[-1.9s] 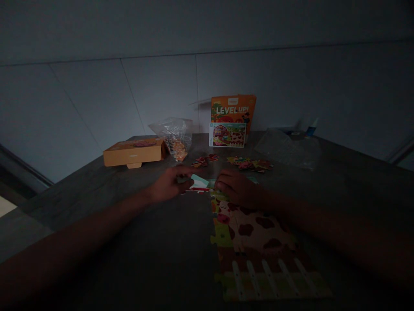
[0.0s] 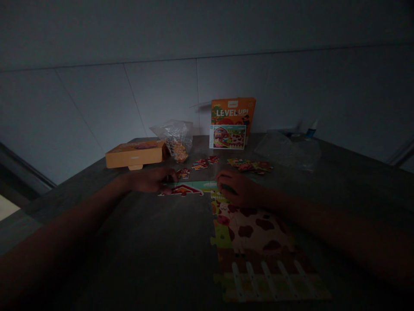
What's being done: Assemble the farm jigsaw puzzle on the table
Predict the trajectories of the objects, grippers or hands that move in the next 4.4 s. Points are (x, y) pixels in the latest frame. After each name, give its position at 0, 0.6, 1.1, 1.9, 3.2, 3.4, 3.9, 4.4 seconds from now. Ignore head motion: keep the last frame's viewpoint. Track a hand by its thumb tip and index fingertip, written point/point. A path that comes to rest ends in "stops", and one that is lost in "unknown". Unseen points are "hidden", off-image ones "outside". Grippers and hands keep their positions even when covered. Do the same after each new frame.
partly assembled cow puzzle: (256, 235) (256, 235) (257, 235) (268, 237) stops
pale blue sky puzzle piece: (168, 190) (167, 190) (168, 190) (177, 190) hidden hidden hidden hidden
pink pig puzzle piece: hidden hidden hidden hidden (226, 170) (225, 170) (217, 165) (210, 177)
left hand: (171, 192)/(176, 184) (171, 192)/(174, 185) (173, 191)/(177, 183) (180, 190)/(184, 187) (192, 188)/(197, 186) (192, 188)/(198, 185) (196, 196)/(208, 172) (196, 205)/(210, 178)
right hand: (222, 189)/(220, 192) (222, 189)/(220, 192) (223, 190)/(224, 193) (236, 173)/(238, 166) (233, 172)/(229, 172) (233, 172)/(229, 172) (224, 172)/(221, 174) (219, 184)/(215, 180)

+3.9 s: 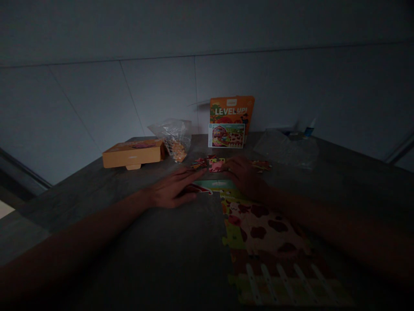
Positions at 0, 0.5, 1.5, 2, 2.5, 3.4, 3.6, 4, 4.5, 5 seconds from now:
pink pig puzzle piece: (217, 164) (210, 175) (198, 170) stops
blue and orange puzzle piece: hidden hidden (222, 171) (221, 173) (223, 172) (219, 175) (216, 179) (216, 178) (213, 182) (211, 192)
left hand: (195, 195)/(207, 171) (195, 204)/(209, 177) (196, 188)/(203, 173) (196, 187)/(204, 174) (182, 173)/(181, 174) (197, 189)/(211, 174) (201, 199)/(216, 181) (200, 197)/(215, 183) (200, 195)/(209, 175) (200, 196)/(206, 188)
right hand: (223, 170)/(220, 173) (218, 183)/(214, 179) (223, 172)/(226, 168) (229, 174)/(224, 165) (230, 174)/(224, 166) (228, 172)/(220, 173) (226, 175)/(219, 176) (226, 177)/(217, 178) (224, 182)/(215, 178) (222, 190)/(214, 186)

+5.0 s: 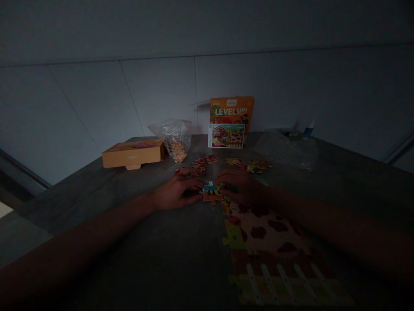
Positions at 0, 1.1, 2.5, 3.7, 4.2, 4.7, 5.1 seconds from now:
blue and orange puzzle piece: (212, 192) (214, 182) (208, 175) (207, 174) (207, 174) (210, 176) (211, 185)
red barn window puzzle piece: hidden hidden (220, 175) (216, 177) (227, 166) (226, 167) (225, 169)
left hand: (200, 196)/(206, 188) (200, 198)/(214, 195) (200, 196)/(211, 183) (200, 197)/(215, 184) (199, 196)/(208, 187) (199, 196)/(210, 183) (199, 195)/(206, 195)
right hand: (222, 190)/(214, 186) (222, 180)/(218, 184) (229, 171)/(220, 164) (225, 183)/(210, 169) (231, 170)/(225, 161) (223, 181)/(215, 178) (223, 187)/(217, 190)

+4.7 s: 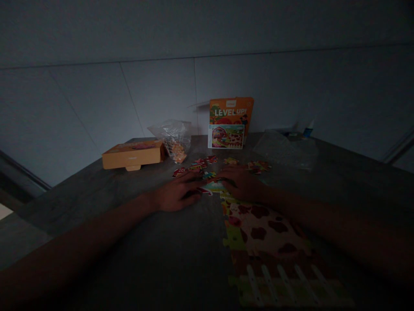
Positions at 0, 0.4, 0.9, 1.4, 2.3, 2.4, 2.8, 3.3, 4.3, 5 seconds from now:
blue and orange puzzle piece: (210, 177) (211, 185) (211, 196) (210, 194) (201, 176) (201, 176) (205, 174) stops
red barn window puzzle piece: (226, 168) (225, 170) (223, 172) (223, 172) (223, 172) (223, 172) (224, 170) (221, 181) (212, 186) (216, 180)
left hand: (199, 197)/(210, 184) (199, 196)/(206, 195) (200, 206)/(201, 205) (200, 201)/(204, 200) (193, 182)/(198, 181) (194, 184)/(200, 183) (196, 190)/(204, 190) (196, 191)/(205, 189) (193, 193)/(211, 181) (192, 182)/(202, 178)
right hand: (223, 181)/(215, 179) (223, 188)/(217, 191) (224, 184)/(218, 186) (226, 181)/(219, 182) (225, 172)/(229, 163) (226, 171)/(231, 164) (226, 171)/(230, 161) (234, 166)/(227, 157) (220, 191)/(212, 185) (221, 185)/(215, 173)

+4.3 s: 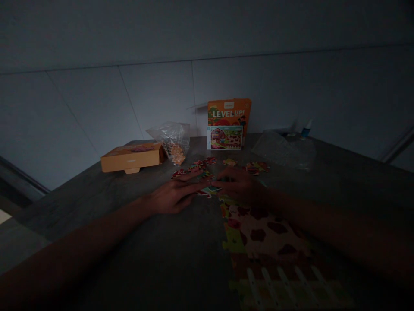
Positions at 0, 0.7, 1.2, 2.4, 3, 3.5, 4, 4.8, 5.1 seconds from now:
red barn window puzzle piece: (211, 188) (215, 182) (227, 174) hidden hidden hidden hidden hidden hidden
green and brown puzzle piece: hidden (202, 180) (201, 174) (203, 180) (214, 171) (218, 173) (220, 172) (225, 173) (224, 172)
left hand: (192, 195)/(210, 183) (191, 184)/(201, 180) (192, 177)/(191, 180) (194, 185)/(194, 184) (173, 175)/(180, 168) (191, 187)/(199, 177) (191, 185)/(194, 171) (190, 183)/(190, 174) (190, 184)/(193, 176)
right hand: (219, 192)/(211, 187) (220, 186)/(214, 175) (226, 176)/(219, 170) (220, 186)/(210, 181) (224, 173)/(225, 178) (227, 170)/(232, 179) (222, 179)/(220, 180) (226, 176)/(222, 169) (228, 175)/(225, 168)

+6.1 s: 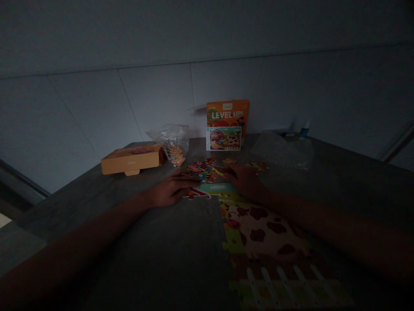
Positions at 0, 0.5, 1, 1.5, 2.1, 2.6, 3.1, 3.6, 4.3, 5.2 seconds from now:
red barn window puzzle piece: hidden hidden (229, 172) (226, 176) (216, 179) (208, 177) (207, 177) (207, 178) (205, 183) (201, 177)
green and brown puzzle piece: (219, 171) (213, 180) (187, 177) (194, 178) (195, 180) (199, 182) (201, 184) (201, 185) (200, 191) (196, 184)
left hand: (191, 190)/(204, 185) (190, 193)/(209, 185) (180, 178)/(187, 175) (188, 186)/(200, 182) (189, 185)/(201, 168) (190, 193)/(207, 181) (195, 196)/(202, 184) (196, 197)/(201, 186) (197, 194)/(200, 182) (195, 187)/(195, 178)
right hand: (226, 174)/(225, 175) (221, 182)/(211, 175) (228, 170)/(229, 166) (232, 176)/(229, 164) (223, 179)/(215, 182) (223, 185)/(210, 186) (219, 191)/(210, 175) (217, 193)/(210, 179) (216, 193)/(209, 181) (221, 179)/(217, 164)

